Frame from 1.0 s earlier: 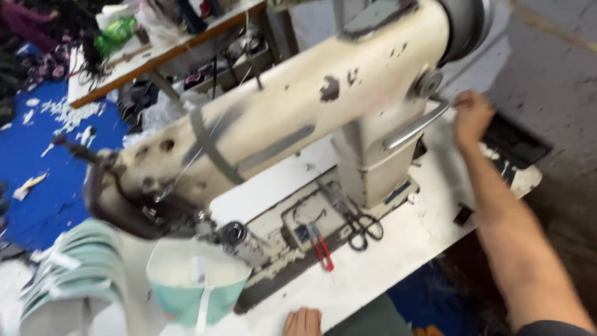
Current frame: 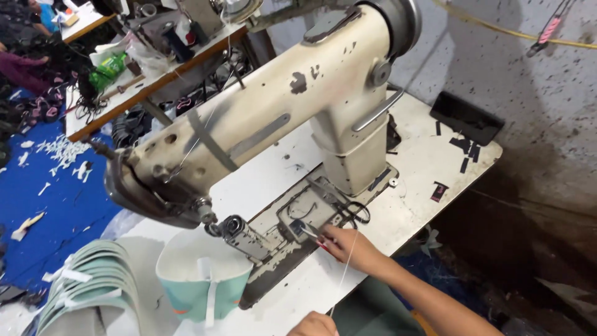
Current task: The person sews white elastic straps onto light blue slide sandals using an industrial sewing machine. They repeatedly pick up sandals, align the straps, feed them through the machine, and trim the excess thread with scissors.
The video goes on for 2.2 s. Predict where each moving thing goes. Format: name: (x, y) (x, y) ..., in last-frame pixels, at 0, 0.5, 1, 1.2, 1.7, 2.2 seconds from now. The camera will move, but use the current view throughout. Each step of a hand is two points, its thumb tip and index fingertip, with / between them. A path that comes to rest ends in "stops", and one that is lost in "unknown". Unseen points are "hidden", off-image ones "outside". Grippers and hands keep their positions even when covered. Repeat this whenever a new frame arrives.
red thread snips: (317, 238) (402, 119) (339, 222) (315, 246) (249, 298) (249, 298)
right hand: (326, 240)/(327, 234) (401, 125)/(409, 122) (350, 225)/(348, 210) (334, 254)/(327, 241) (293, 298)/(283, 283) (303, 295)/(297, 281)

